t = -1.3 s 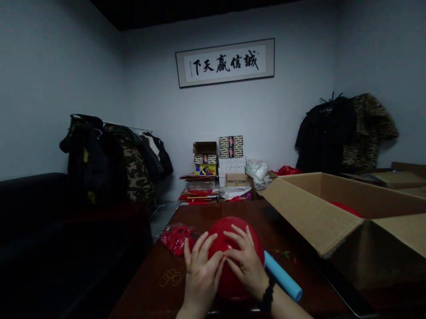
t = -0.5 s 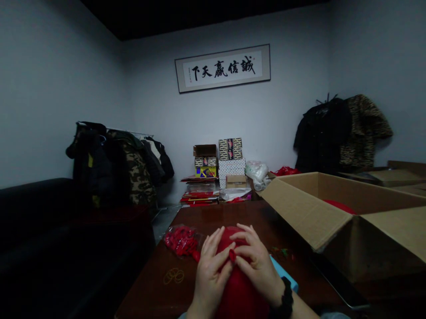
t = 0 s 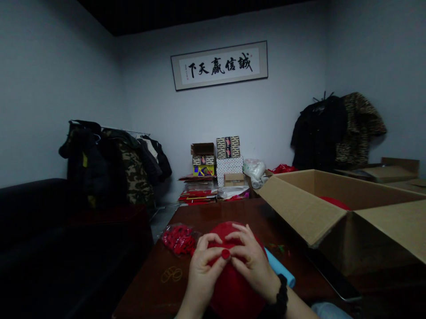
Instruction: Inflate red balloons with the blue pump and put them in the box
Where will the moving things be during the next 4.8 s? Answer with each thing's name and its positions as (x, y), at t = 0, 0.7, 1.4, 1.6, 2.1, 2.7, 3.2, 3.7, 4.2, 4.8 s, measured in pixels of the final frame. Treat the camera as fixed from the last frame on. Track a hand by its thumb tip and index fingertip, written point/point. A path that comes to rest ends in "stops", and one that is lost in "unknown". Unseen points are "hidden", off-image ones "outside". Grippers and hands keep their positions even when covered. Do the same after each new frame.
inflated red balloon: (234, 269) (217, 244) (225, 237) (228, 234) (228, 229) (227, 230) (239, 252) (239, 277) (238, 281) (235, 271)
thin rubber band: hidden hidden hidden hidden (270, 233) (258, 224) (239, 234) (235, 241) (233, 252) (233, 242)
left hand: (228, 257)/(232, 253) (226, 236)/(229, 240) (237, 245)/(240, 249) (238, 246)/(242, 250) (237, 249)/(241, 252) (234, 249)/(238, 251) (236, 237)/(239, 243) (233, 244)/(237, 247) (229, 247)/(235, 249) (236, 249)/(242, 256)
right hand: (230, 258)/(224, 259) (249, 237)/(246, 223) (289, 252)/(285, 251) (282, 249)/(280, 249) (270, 239)/(267, 242) (259, 229)/(256, 230) (240, 233)/(240, 235) (237, 241)/(236, 246) (233, 259)/(239, 258) (238, 239)/(231, 231)

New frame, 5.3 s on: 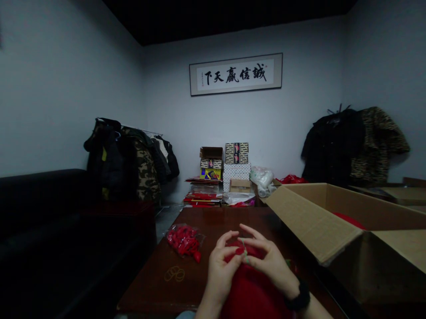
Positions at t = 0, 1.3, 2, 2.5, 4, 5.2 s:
inflated red balloon: (249, 291) (256, 301) (257, 301) (259, 297) (253, 304) (256, 280)
thin rubber band: (244, 248) (249, 252) (244, 256) (244, 257) (255, 262) (243, 266)
left hand: (243, 254)/(248, 254) (244, 255)/(250, 257) (236, 258)/(244, 256) (236, 259)/(248, 251) (240, 266)/(258, 262) (232, 276)/(237, 279)
right hand: (244, 258)/(239, 240) (250, 258)/(246, 248) (244, 263)/(240, 254) (243, 261)/(241, 262) (248, 263)/(250, 265) (248, 258)/(249, 261)

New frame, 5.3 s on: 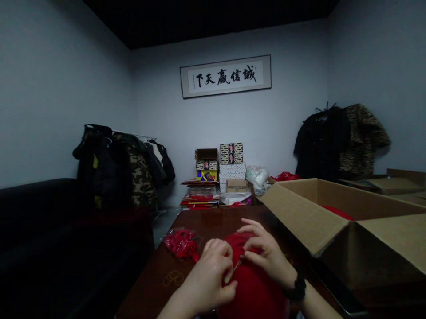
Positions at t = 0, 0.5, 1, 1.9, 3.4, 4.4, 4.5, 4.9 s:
inflated red balloon: (250, 280) (237, 292) (236, 271) (239, 266) (232, 250) (226, 248) (226, 248) (236, 242)
yellow rubber band: hidden hidden hidden hidden hidden hidden (282, 227) (254, 228)
left hand: (230, 276)/(228, 279) (216, 236)/(222, 236) (237, 246)/(241, 237) (244, 241)/(246, 230) (275, 247)/(276, 238) unknown
right hand: (243, 254)/(244, 257) (238, 260)/(241, 264) (243, 235)/(245, 238) (245, 226)/(247, 232) (270, 278)/(267, 279) unknown

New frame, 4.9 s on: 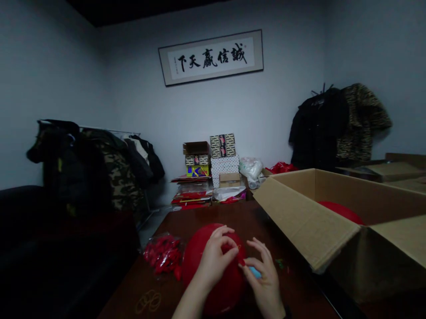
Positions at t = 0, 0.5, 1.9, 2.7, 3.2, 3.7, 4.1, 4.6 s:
inflated red balloon: (216, 268) (204, 317) outside (247, 264) (210, 292) (207, 286) outside outside
yellow rubber band: (238, 249) (198, 280) outside hidden hidden hidden outside outside
left hand: (236, 249)/(237, 252) (197, 285)/(197, 286) outside outside unknown
right hand: (245, 265)/(242, 267) (212, 294)/(205, 298) (204, 318)/outside (244, 264)/(244, 266) (224, 317)/outside (221, 316)/outside (191, 318)/outside outside

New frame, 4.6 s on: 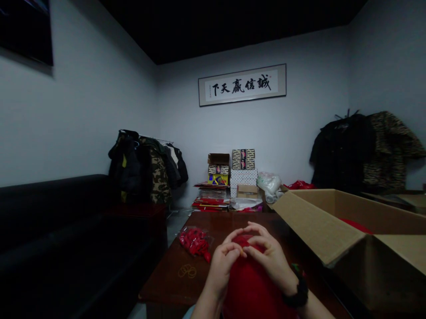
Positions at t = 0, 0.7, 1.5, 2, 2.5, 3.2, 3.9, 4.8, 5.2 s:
inflated red balloon: (252, 283) (256, 271) (248, 303) (246, 292) (264, 281) (256, 300) (259, 305) (256, 300) (249, 273)
yellow rubber band: (242, 251) (243, 248) (250, 262) (249, 259) (252, 255) (251, 258) (260, 259) (252, 251) (250, 254)
left hand: (241, 252)/(246, 258) (241, 247)/(246, 243) (250, 262)/(249, 262) (253, 263)/(252, 265) (251, 259)/(254, 260) (242, 254)/(244, 257) (251, 267)/(258, 268) (247, 261)/(252, 261) (245, 258)/(252, 259)
right hand: (246, 247)/(246, 251) (248, 253)/(245, 253) (247, 260)/(246, 259) (252, 263)/(251, 262) (259, 254)/(251, 247) (265, 265)/(260, 266) (268, 246)/(260, 240) (250, 269)/(249, 241) (251, 259)/(246, 248)

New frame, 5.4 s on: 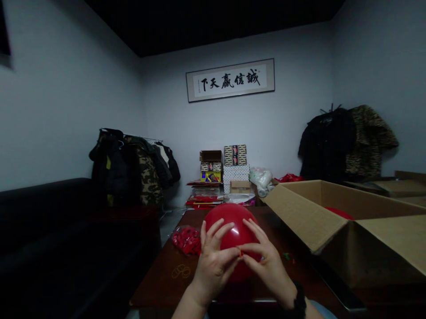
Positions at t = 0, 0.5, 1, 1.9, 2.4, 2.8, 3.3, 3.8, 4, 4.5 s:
inflated red balloon: (231, 244) (242, 290) (233, 268) (240, 283) (239, 290) (237, 300) (240, 301) (237, 293) (237, 295) (241, 295)
yellow rubber band: (240, 253) (249, 264) (235, 257) (232, 255) (235, 258) (238, 267) (236, 265) (235, 255) (237, 260) (238, 250)
left hand: (235, 256)/(242, 256) (238, 263)/(251, 262) (228, 255)/(230, 266) (229, 246)/(233, 240) (237, 264)/(240, 255) (239, 281)/(243, 264) (231, 263)/(237, 265) (232, 256)/(234, 260) stops
right hand: (242, 254)/(237, 250) (245, 259)/(237, 260) (241, 262)/(236, 264) (237, 268)/(234, 272) (235, 271)/(235, 271) (233, 278)/(239, 278) (233, 272)/(235, 273) (240, 256)/(236, 259) (244, 257)/(245, 267) (250, 245)/(240, 240)

